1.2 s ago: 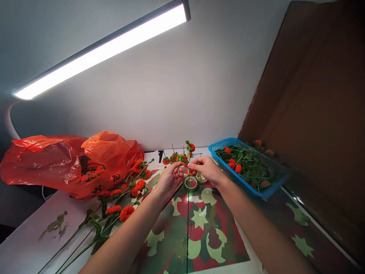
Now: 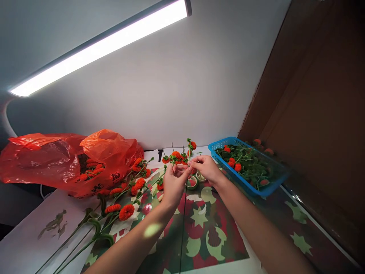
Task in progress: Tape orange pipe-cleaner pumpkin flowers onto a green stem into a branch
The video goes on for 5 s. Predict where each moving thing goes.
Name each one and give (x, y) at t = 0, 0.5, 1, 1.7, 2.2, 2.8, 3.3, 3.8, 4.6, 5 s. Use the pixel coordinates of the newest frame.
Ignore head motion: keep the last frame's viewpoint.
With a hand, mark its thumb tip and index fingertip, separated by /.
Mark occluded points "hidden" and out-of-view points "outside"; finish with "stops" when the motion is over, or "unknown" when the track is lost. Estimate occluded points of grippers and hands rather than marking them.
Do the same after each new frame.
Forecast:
orange pipe-cleaner flower: (176, 156) (176, 155) (182, 157) (185, 152) (168, 150) (173, 152) (174, 153) (181, 155) (183, 152) (186, 150)
left hand: (194, 167)/(182, 169) (191, 166)/(182, 169) (191, 167)/(185, 166) (187, 166)/(185, 169) (186, 161)/(170, 166) (190, 168)/(179, 170) (190, 164)/(175, 167) (178, 162)/(177, 173) (188, 164)/(187, 163) (189, 166)/(187, 161)

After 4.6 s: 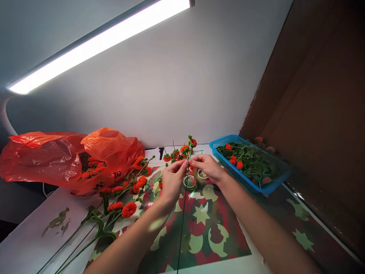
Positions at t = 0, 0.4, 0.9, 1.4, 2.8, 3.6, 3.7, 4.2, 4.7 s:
orange pipe-cleaner flower: (185, 150) (188, 148) (186, 151) (191, 151) (188, 145) (186, 149) (187, 149) (192, 146) (189, 145)
green floral tape roll: (189, 182) (189, 182) (189, 182) (189, 182) (194, 179) (194, 178) (194, 178) (196, 179) (198, 180)
left hand: (190, 161)/(189, 161) (191, 164)/(189, 159) (193, 165)/(191, 160) (191, 164)/(188, 159) (193, 163)/(191, 167) (189, 158)/(187, 156) (189, 157)/(186, 156) (195, 165)/(193, 166) (190, 164)/(190, 168)

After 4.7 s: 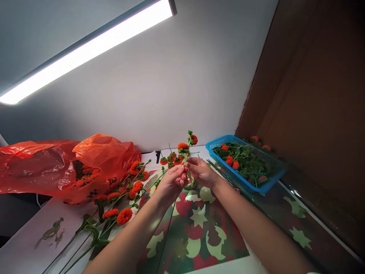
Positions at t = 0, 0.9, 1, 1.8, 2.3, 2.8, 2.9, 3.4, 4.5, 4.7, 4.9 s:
orange pipe-cleaner flower: (183, 148) (187, 146) (187, 146) (194, 151) (196, 147) (196, 150) (195, 146) (190, 146) (198, 148) (200, 146) (195, 145)

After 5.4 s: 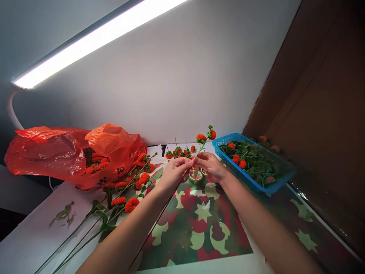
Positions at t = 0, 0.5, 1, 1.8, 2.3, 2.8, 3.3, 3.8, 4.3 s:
green stem with orange flowers: (195, 158) (195, 157) (195, 157) (195, 156) (196, 157) (204, 153) (201, 155) stops
green floral tape roll: (196, 177) (195, 177) (197, 177) hidden hidden (204, 177) stops
small green leaf sprig: hidden hidden hidden hidden hidden (219, 148) (195, 153) stops
left hand: (195, 161)/(191, 169) (195, 163)/(192, 165) (195, 163)/(196, 168) (248, 169)/(248, 170) (249, 167)/(254, 168) (215, 146)/(218, 145) (194, 152)/(194, 153) (200, 156)/(199, 157) (199, 157)/(198, 158)
right hand: (193, 158)/(193, 160) (192, 158)/(197, 162) (194, 157)/(194, 162) (195, 161)/(199, 162) (195, 162)/(196, 164) (199, 156)/(201, 159) (200, 159)/(203, 163) (200, 160)/(200, 162) (200, 161)/(200, 164)

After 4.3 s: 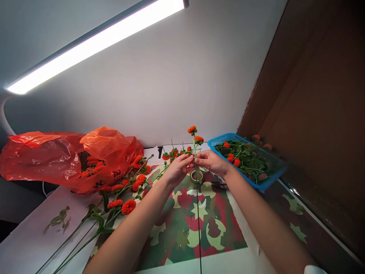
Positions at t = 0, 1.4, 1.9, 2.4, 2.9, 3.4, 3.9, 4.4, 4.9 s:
green stem with orange flowers: (195, 158) (194, 158) (193, 156) (191, 156) (190, 155) (191, 156) (193, 156) (191, 154) (192, 151)
orange pipe-cleaner flower: (198, 140) (196, 140) (196, 138) (198, 138) (197, 139) (198, 138) (196, 137) (196, 134) (197, 131)
left hand: (194, 157)/(193, 158) (194, 161)/(195, 160) (196, 166)/(195, 158) (192, 164)/(192, 160) (190, 162)/(191, 165) (191, 161)/(191, 167) (194, 160)/(193, 167) (192, 159)/(190, 160) (191, 156)/(193, 162)
right hand: (195, 161)/(195, 164) (194, 161)/(194, 165) (191, 159)/(192, 161) (189, 158)/(189, 159) (188, 159)/(189, 161) (190, 159)/(190, 160) (192, 157)/(193, 159) (191, 156)/(190, 154) (192, 154)/(191, 153)

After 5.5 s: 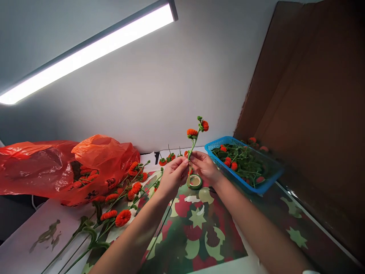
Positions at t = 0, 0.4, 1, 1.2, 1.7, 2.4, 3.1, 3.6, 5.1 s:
left hand: (190, 160)/(188, 167) (189, 159)/(189, 165) (187, 159)/(187, 166) (189, 159)/(188, 166) (189, 157)/(189, 164) (186, 157)/(186, 164) (189, 159)/(188, 164) (191, 163)/(189, 165) (251, 176)/(250, 174)

